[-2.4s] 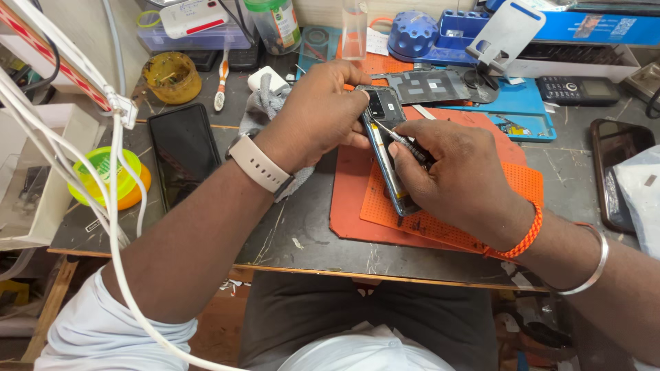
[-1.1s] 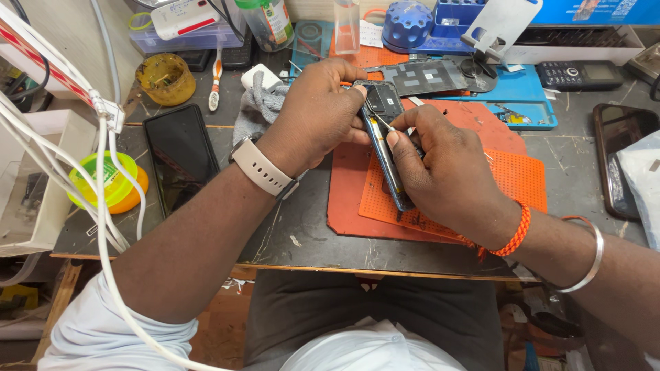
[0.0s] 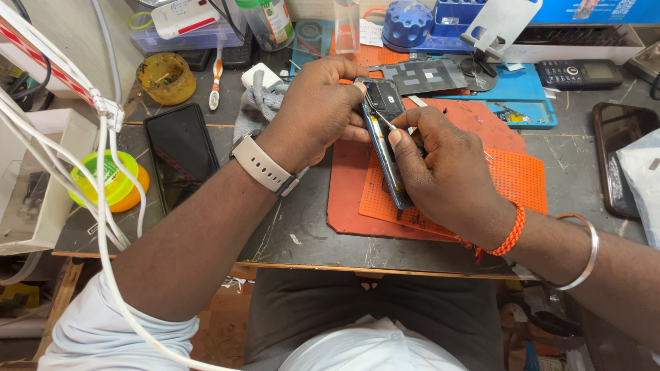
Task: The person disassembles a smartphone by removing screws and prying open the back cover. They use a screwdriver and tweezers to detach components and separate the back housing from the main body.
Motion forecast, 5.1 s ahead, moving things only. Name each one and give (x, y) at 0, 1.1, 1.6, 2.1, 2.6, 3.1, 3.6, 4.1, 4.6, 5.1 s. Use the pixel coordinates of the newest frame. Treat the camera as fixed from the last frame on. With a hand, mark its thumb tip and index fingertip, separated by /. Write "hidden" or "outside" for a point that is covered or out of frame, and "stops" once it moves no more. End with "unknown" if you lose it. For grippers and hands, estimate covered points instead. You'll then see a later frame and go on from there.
opened smartphone with exposed battery: (391, 146) (389, 148) (388, 147) (391, 149) (392, 146) (394, 144) (403, 142) (400, 145) (416, 141) (413, 143)
metal precision screwdriver: (402, 135) (406, 142) (406, 141) (407, 143) (411, 140) (417, 135) (435, 119) (438, 102) (461, 117) (455, 121)
small black camera lens cover: (376, 97) (371, 98) (369, 100) (372, 101) (372, 98) (376, 97) (382, 93) (360, 101) (373, 125) (372, 125)
left hand: (362, 87)/(370, 78) (372, 106)/(366, 77) (368, 108)/(364, 80) (367, 103)/(370, 82) (365, 105)/(368, 77) (369, 105)/(374, 74) (374, 102)/(384, 70) (356, 86)/(360, 76) (368, 101)/(386, 85) (369, 102)/(382, 88)
right hand: (394, 135)/(395, 133) (390, 141)/(390, 136) (386, 141)/(392, 129) (392, 142)/(391, 132) (392, 138)/(395, 130) (399, 136)/(395, 130) (411, 127)/(417, 123) (414, 112)/(417, 91) (431, 131)/(432, 112) (427, 136)/(428, 120)

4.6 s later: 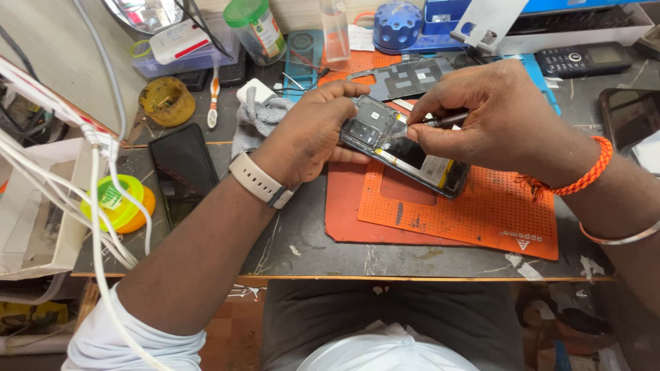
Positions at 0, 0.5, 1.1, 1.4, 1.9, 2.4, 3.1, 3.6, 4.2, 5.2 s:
opened smartphone with exposed battery: (405, 146) (404, 148) (404, 148) (400, 147) (396, 144) (394, 142) (389, 143) (383, 141) (377, 139) (377, 143)
metal precision screwdriver: (443, 121) (431, 128) (431, 130) (424, 132) (405, 142) (395, 153) (392, 152) (377, 153) (365, 154) (373, 160)
small black camera lens cover: (362, 133) (361, 133) (362, 134) (362, 131) (358, 130) (364, 130) (357, 129) (358, 128) (354, 125) (351, 123)
left hand: (354, 111)/(372, 93) (355, 112)/(369, 96) (357, 109)/(370, 93) (356, 109)/(371, 90) (354, 102)/(371, 85) (355, 102)/(375, 82) (352, 101)/(364, 87) (358, 91)/(368, 89) (356, 86)/(369, 104) (348, 76)/(358, 95)
right hand: (414, 136)/(414, 117) (411, 141)/(412, 125) (412, 139)/(411, 125) (406, 144)/(407, 126) (403, 154)/(403, 131) (397, 160)/(404, 149) (389, 160)/(401, 147) (380, 159)/(394, 144) (375, 160)/(392, 148) (372, 155)/(388, 148)

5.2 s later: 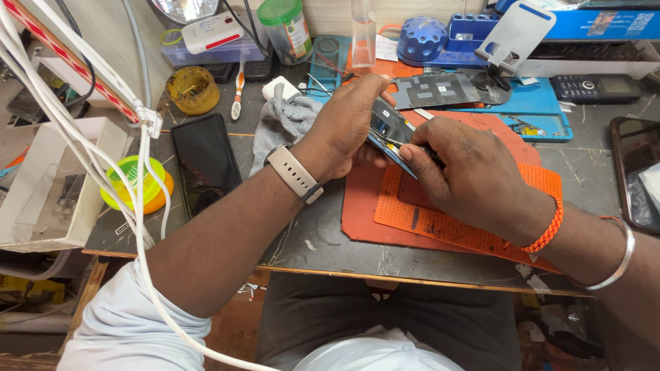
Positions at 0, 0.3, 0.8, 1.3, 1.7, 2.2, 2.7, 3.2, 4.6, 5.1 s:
opened smartphone with exposed battery: (403, 146) (440, 192) (432, 173) (406, 188) (405, 181) (408, 176) (414, 179) stops
metal precision screwdriver: (427, 151) (439, 126) (469, 93) (474, 113) (480, 108) stops
silver tweezers: (425, 114) (425, 114) (425, 114) (425, 114) (448, 134) (511, 123) (458, 182) (462, 182) (429, 195) (415, 203)
small black camera lens cover: (379, 125) (382, 132) (387, 143) (373, 150) (372, 144) (377, 139) (382, 139) stops
left hand: (384, 79)/(389, 98) (417, 117)/(430, 133) (403, 93)/(410, 123) (398, 113)/(402, 134) (393, 87)/(395, 128) (382, 73)/(395, 127) (386, 71)/(405, 127) (388, 71)/(404, 130) (393, 77)/(405, 133) (387, 71)/(406, 132)
right hand: (401, 157)/(415, 151) (413, 124)/(426, 119) (467, 94)/(475, 89) (454, 119)/(458, 108) (462, 145)/(461, 134) (496, 128)/(513, 115) (458, 185)/(481, 174) (458, 182)/(475, 166) (445, 209)/(447, 198) (426, 212)/(431, 196)

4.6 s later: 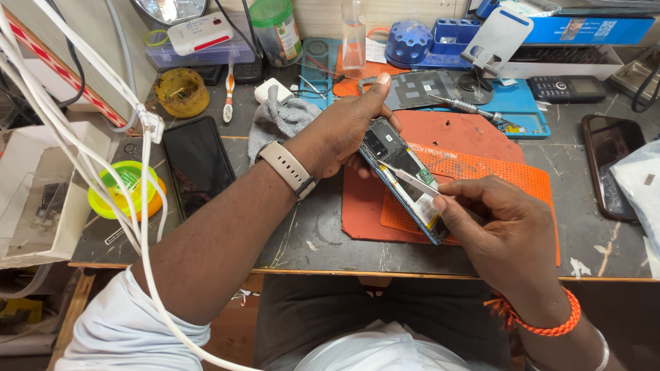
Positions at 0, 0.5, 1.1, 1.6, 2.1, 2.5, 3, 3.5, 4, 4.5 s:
opened smartphone with exposed battery: (407, 180) (406, 177) (412, 178) (411, 176) (414, 175) (418, 174) (417, 173) (439, 169) (444, 169) (437, 175)
silver tweezers: (428, 190) (419, 197) (416, 193) (411, 190) (416, 186) (428, 182) (418, 189) (437, 199) (441, 202) (435, 209)
small black camera lens cover: (375, 144) (376, 142) (382, 144) (383, 143) (386, 144) (387, 144) (390, 146) (410, 154) (416, 155) (406, 167)
left hand: (384, 76)/(396, 131) (378, 71)/(397, 130) (381, 70)/(403, 132) (377, 69)/(402, 130) (379, 72)/(402, 132) (383, 73)/(402, 138) (382, 71)/(406, 130) (391, 161)/(423, 118) (396, 163)/(425, 115) (401, 153)/(410, 131)
right hand: (440, 203)/(441, 192) (424, 207)/(428, 191) (423, 206)/(429, 197) (415, 202)/(422, 191) (423, 198)/(426, 189) (434, 192)/(433, 183) (423, 199)/(427, 188) (443, 210)/(448, 200) (448, 210)/(451, 200) (441, 217)/(449, 208)

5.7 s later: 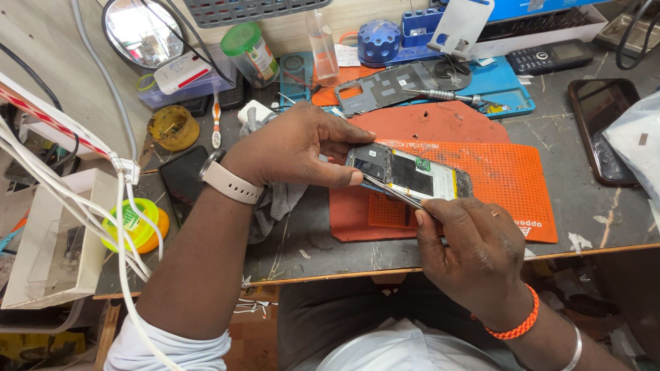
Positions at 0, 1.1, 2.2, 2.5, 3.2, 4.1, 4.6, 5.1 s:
opened smartphone with exposed battery: (409, 176) (415, 174) (390, 184) (398, 177) (396, 170) stops
metal precision screwdriver: (448, 96) (448, 96) hidden hidden (428, 102) (423, 40) (374, 113) (370, 111)
silver tweezers: (410, 201) (487, 139) (408, 138) (387, 137) stops
small black camera lens cover: (369, 169) (375, 157) (393, 86) (354, 95) stops
left hand: (356, 181)/(371, 141) (360, 155)/(372, 145) (356, 142)/(363, 126) (353, 153)/(365, 118) (344, 136)/(358, 85) (303, 72)/(348, 87) (304, 67)/(348, 85) (304, 76)/(347, 87)
right hand: (420, 211)/(429, 206) (496, 151)/(507, 148) (399, 102)/(403, 89) (424, 75)/(421, 53) (441, 107)/(451, 105) (423, 33)/(427, 31) (377, 110)/(381, 73) (369, 110)/(370, 78)

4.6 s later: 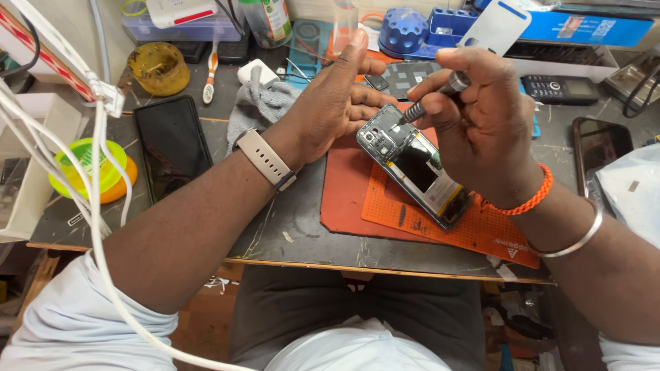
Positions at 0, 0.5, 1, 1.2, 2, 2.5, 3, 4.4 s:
metal precision screwdriver: (431, 100) (425, 98) (416, 94) (413, 92) (412, 113) (406, 113) (416, 106) (424, 101)
left hand: (354, 31)/(384, 67) (353, 41)/(383, 68) (354, 28)/(382, 71) (355, 30)/(379, 71) (360, 39)/(378, 70) (362, 40)/(380, 71) (363, 40)/(381, 70) (363, 88)/(367, 91)
right hand: (431, 98)/(448, 58) (421, 96)/(433, 61) (394, 112)/(405, 47) (394, 117)/(403, 46) (385, 136)/(403, 84) (396, 128)/(398, 74) (391, 119)/(402, 71) (401, 109)/(425, 67)

